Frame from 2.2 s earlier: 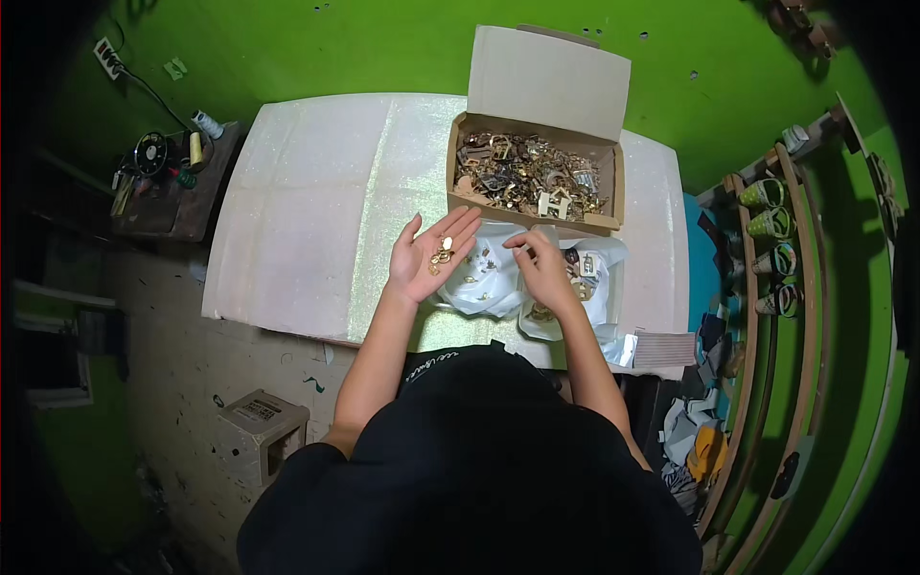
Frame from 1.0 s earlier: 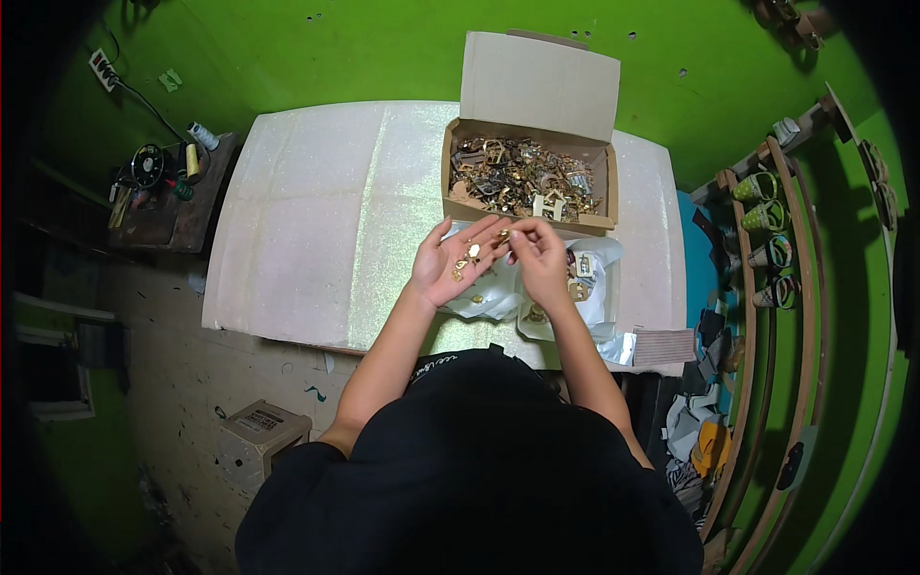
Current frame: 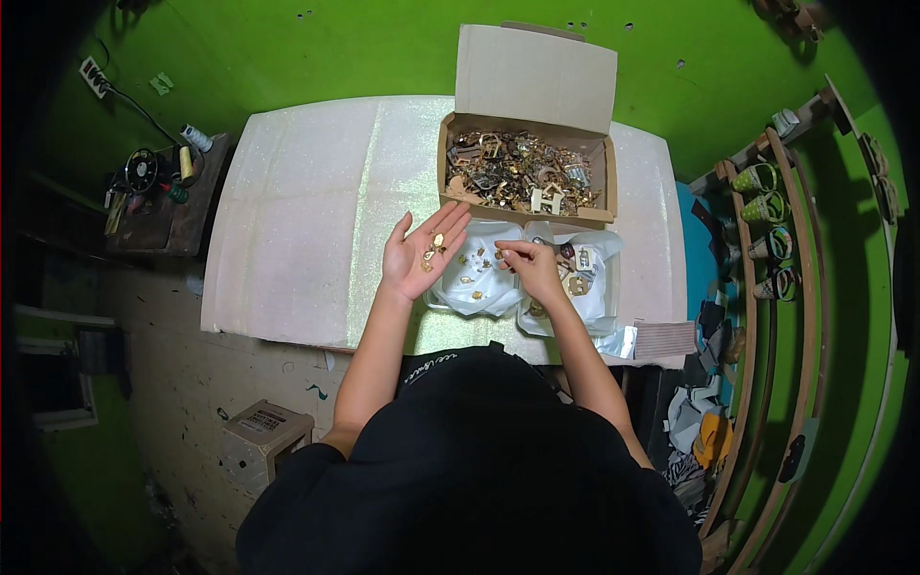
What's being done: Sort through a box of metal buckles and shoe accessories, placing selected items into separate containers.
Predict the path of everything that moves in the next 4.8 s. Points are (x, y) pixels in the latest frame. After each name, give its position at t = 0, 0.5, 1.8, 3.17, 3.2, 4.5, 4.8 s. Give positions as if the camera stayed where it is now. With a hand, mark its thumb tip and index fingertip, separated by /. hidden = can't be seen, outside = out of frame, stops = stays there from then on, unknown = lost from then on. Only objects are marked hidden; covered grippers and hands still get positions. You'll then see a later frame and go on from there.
handful of small gold ornaments: (447, 255) (439, 252) hidden hidden hidden (468, 279) (467, 285)

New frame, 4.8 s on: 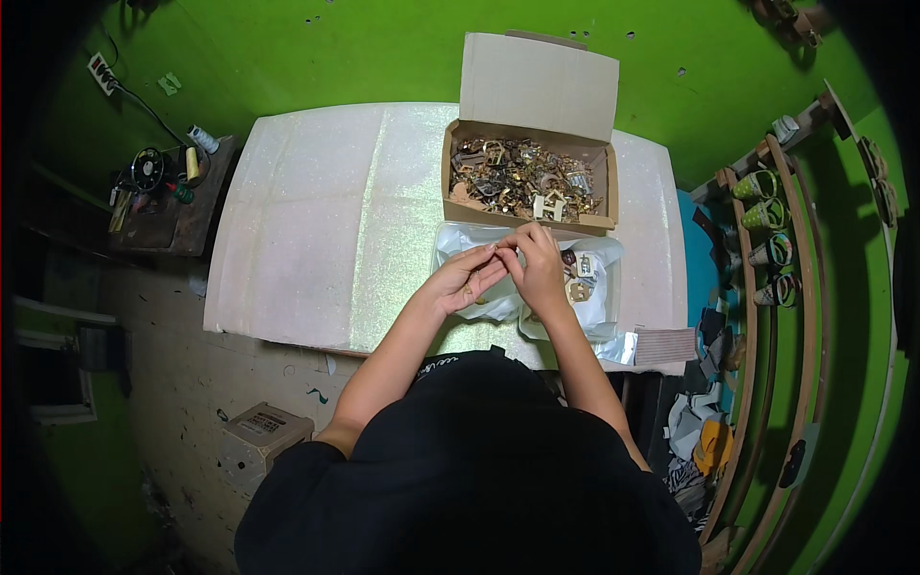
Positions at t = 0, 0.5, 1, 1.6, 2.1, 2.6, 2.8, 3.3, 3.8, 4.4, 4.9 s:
left hand: (487, 247)/(500, 247) (485, 246)/(499, 249) (489, 244)/(497, 245) (487, 243)/(496, 246) (474, 238)/(490, 239) (472, 238)/(485, 240) (464, 236)/(480, 240) (479, 245)/(493, 248) (492, 249)/(502, 250) (488, 243)/(501, 242) (479, 237)/(494, 240)
right hand: (502, 252)/(507, 245) (500, 254)/(506, 247) (501, 253)/(507, 247) (498, 255)/(504, 246) (517, 252)/(518, 245) (519, 251)/(517, 241) (519, 247)/(514, 243) (507, 249)/(505, 242) (498, 253)/(499, 238) (501, 249)/(507, 243) (529, 241)/(528, 244)

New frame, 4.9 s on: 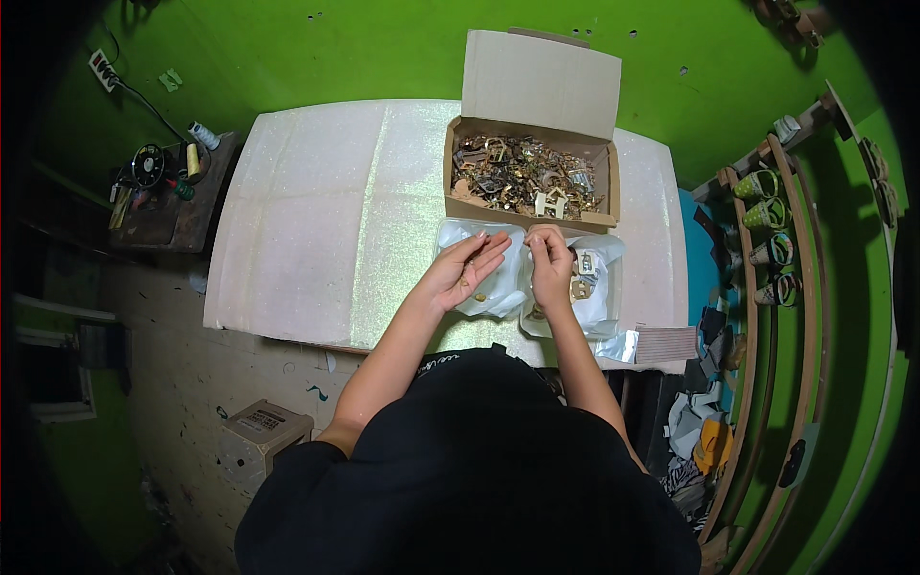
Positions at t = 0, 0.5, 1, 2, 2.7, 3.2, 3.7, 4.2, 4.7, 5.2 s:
handful of small gold ornaments: (464, 282) (455, 277) (463, 271) (451, 264) (463, 266) (452, 261) (465, 272) (450, 261) (465, 266) (461, 266)
left hand: (481, 234)/(496, 237) (468, 233)/(481, 233) (458, 221)/(499, 233) (435, 212)/(483, 218) (443, 211)/(498, 224) (429, 206)/(484, 213) (445, 211)/(505, 232) (420, 209)/(480, 215) (425, 207)/(500, 216) (421, 209)/(493, 217)
right hand: (530, 238)/(530, 241) (521, 246)/(519, 239) (484, 251)/(479, 244) (502, 247)/(502, 236) (495, 239)/(498, 236) (504, 248)/(504, 242) (484, 251)/(484, 243) (508, 262)/(514, 256) (484, 253)/(482, 245) (504, 237)/(508, 235)

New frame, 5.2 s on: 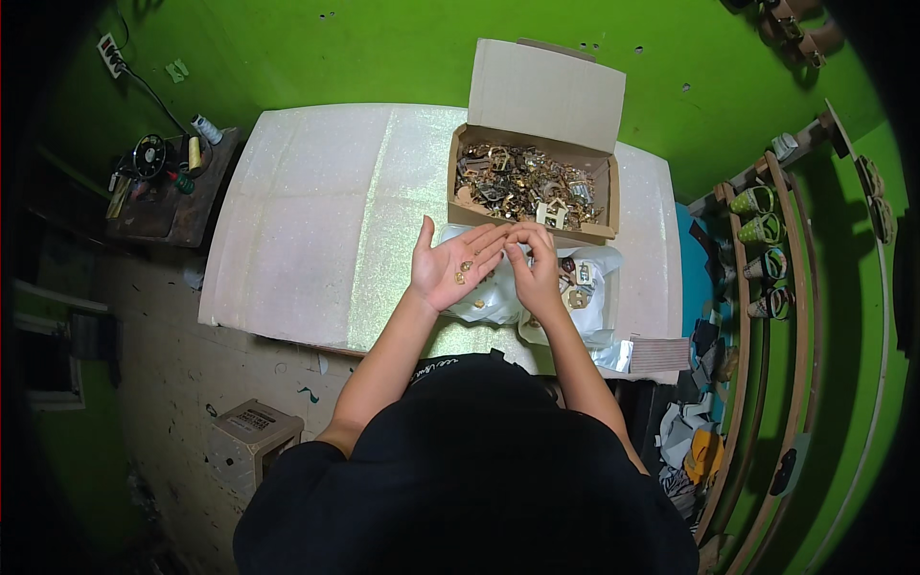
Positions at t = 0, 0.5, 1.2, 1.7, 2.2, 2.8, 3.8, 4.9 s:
handful of small gold ornaments: (463, 272) (459, 271) (448, 267) (422, 261) (425, 263) (440, 267) (442, 272) (455, 277)
left hand: (425, 213)/(496, 225) (420, 212)/(493, 223) (405, 211)/(478, 219) (376, 212)/(446, 209) (380, 214)/(451, 210) (396, 212)/(468, 209) (398, 213)/(471, 214) (410, 213)/(491, 222)
right hand: (507, 245)/(511, 243) (490, 256)/(491, 248) (508, 247)/(509, 246) (502, 267)/(505, 260) (500, 268)/(505, 263) (506, 257)/(503, 251) (512, 259)/(514, 254) (486, 268)/(490, 259)

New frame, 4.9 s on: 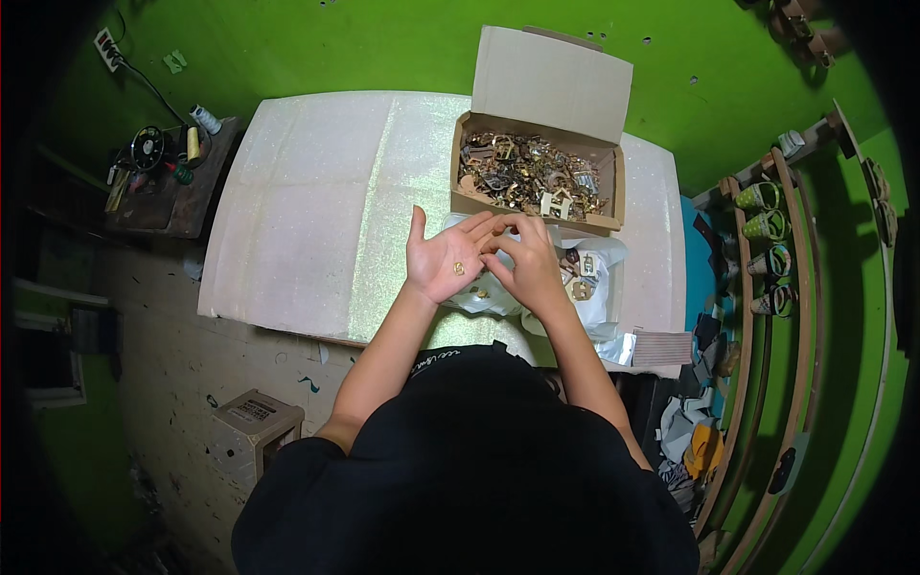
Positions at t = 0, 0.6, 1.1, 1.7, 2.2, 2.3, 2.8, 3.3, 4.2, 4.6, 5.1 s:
left hand: (413, 202)/(496, 212) (401, 202)/(479, 208) (403, 202)/(481, 205) (422, 193)/(485, 196) (514, 157)/(526, 147) (517, 167)/(534, 146) (527, 202)/(543, 180) (524, 204)/(531, 187) (505, 196)/(505, 185) (492, 169)/(486, 161) (513, 189)/(505, 170)
right hand: (490, 259)/(495, 250) (501, 257)/(505, 252) (481, 263)/(483, 250) (497, 279)/(500, 268) (542, 233)/(546, 220) (560, 214)/(566, 204) (550, 223)/(557, 211) (552, 216)/(553, 169) (510, 213)/(535, 174) (527, 225)/(543, 180) (546, 233)/(538, 192)

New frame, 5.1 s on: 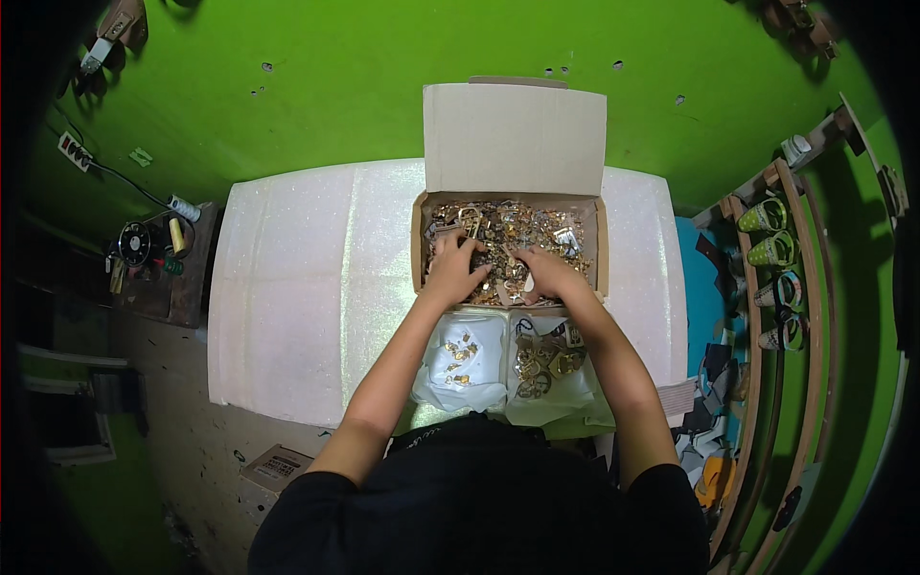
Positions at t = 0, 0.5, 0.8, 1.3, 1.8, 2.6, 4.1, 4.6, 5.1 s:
large pale gold H-shaped buckle: (530, 282) (539, 266) (556, 248) (569, 254) (617, 226) (520, 280) (463, 258) (434, 255) (424, 253)
tangled bunch of metal buckles: hidden hidden (545, 248) (545, 246) (584, 202) (480, 268) (455, 263) (429, 262) (419, 263)
left hand: (486, 266)/(476, 245) (509, 296)/(484, 289) (517, 293)/(496, 284) (530, 290)/(516, 287) (456, 238)/(466, 238) (456, 233)/(501, 231) (431, 238)/(452, 217) (407, 243)/(429, 220) (391, 241)/(418, 218)
right hand: (530, 301)/(519, 257) (529, 281)/(531, 261) (542, 256)/(548, 234) (547, 251)/(555, 234) (584, 206)/(593, 184) (491, 267)/(492, 254) (559, 232)/(563, 224) (546, 229)/(565, 219) (538, 223)/(557, 228)

